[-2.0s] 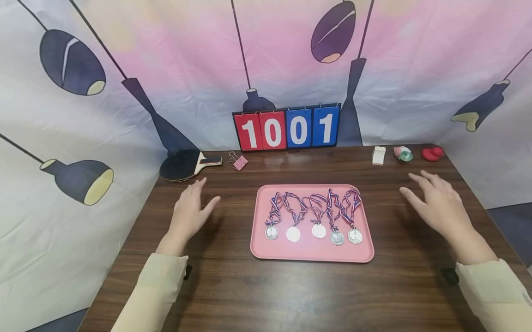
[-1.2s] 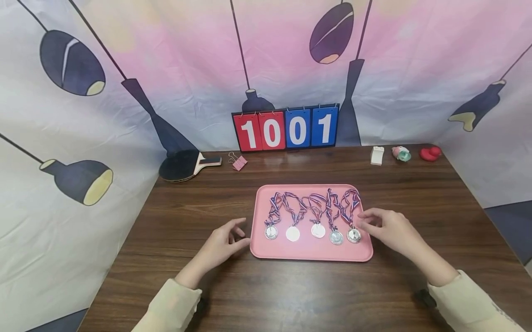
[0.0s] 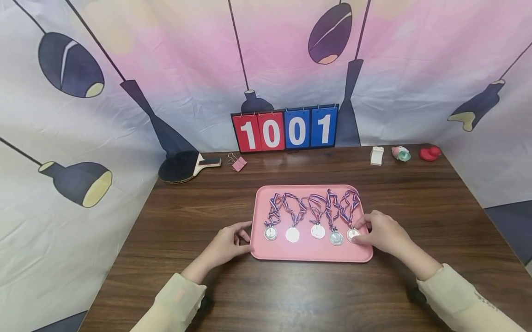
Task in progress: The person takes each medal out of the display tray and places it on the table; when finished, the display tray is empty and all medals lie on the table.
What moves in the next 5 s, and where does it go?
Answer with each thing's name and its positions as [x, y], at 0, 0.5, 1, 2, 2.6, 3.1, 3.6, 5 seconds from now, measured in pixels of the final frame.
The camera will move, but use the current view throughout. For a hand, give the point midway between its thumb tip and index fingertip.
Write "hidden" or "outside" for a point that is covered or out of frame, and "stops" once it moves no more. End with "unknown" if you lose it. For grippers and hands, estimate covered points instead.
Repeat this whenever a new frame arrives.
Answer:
silver medal with striped ribbon: [353, 234] [355, 235] [361, 219] [382, 216] stops
right hand: [349, 236] [352, 233] [359, 216] [382, 214] [385, 213] [358, 218] [333, 233] [330, 238]

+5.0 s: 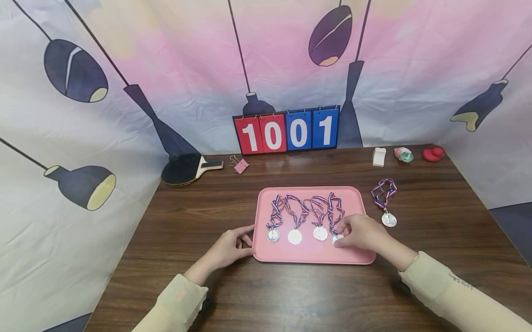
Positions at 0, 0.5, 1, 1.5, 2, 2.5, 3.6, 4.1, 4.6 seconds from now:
silver medal with striped ribbon: [338, 239] [340, 239] [343, 228] [372, 191] [415, 162] [420, 202] [422, 220] stops
right hand: [332, 240] [334, 239] [340, 225] [370, 189] [414, 162] [419, 200] [422, 218] [402, 207] [337, 221]

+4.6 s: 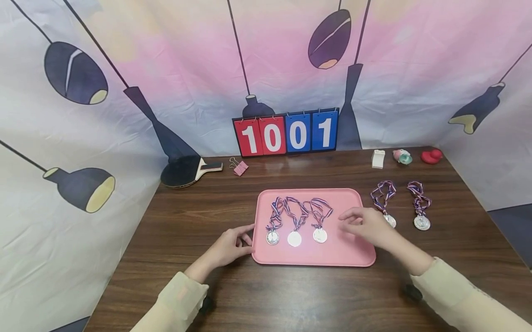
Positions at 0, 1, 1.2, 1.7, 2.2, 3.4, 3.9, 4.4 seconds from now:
silver medal with striped ribbon: [320, 235] [320, 235] [320, 235] [322, 234] [335, 221] [424, 256] [424, 272] [428, 279]
right hand: [336, 223] [316, 235] [316, 236] [320, 232] [333, 217] [425, 254] [427, 271] [430, 279]

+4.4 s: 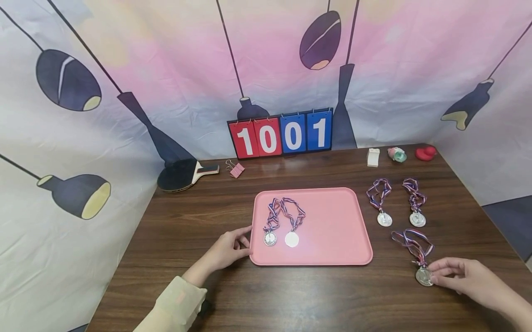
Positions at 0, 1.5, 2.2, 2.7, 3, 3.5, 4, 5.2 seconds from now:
silver medal with striped ribbon: [269, 238] [269, 238] [269, 238] [270, 239] [270, 238] [269, 235] [246, 210] [231, 232]
left hand: [246, 240] [246, 240] [258, 241] [260, 241] [261, 241] [260, 237] [236, 211] [221, 233]
right hand: [427, 275] [357, 217] stops

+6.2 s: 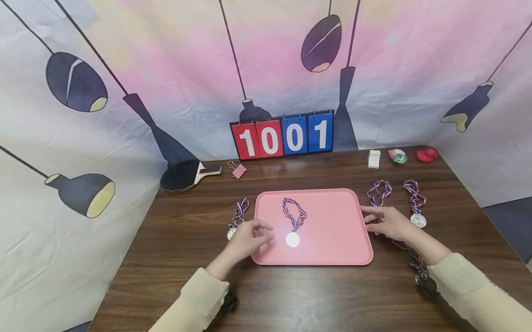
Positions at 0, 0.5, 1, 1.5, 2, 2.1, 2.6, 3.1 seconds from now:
silver medal with striped ribbon: [293, 239] [293, 239] [292, 239] [290, 241] [272, 219] [265, 212] [222, 199] hidden
left hand: [264, 234] [282, 237] [284, 240] [281, 240] [261, 217] [254, 212] [211, 199] unknown

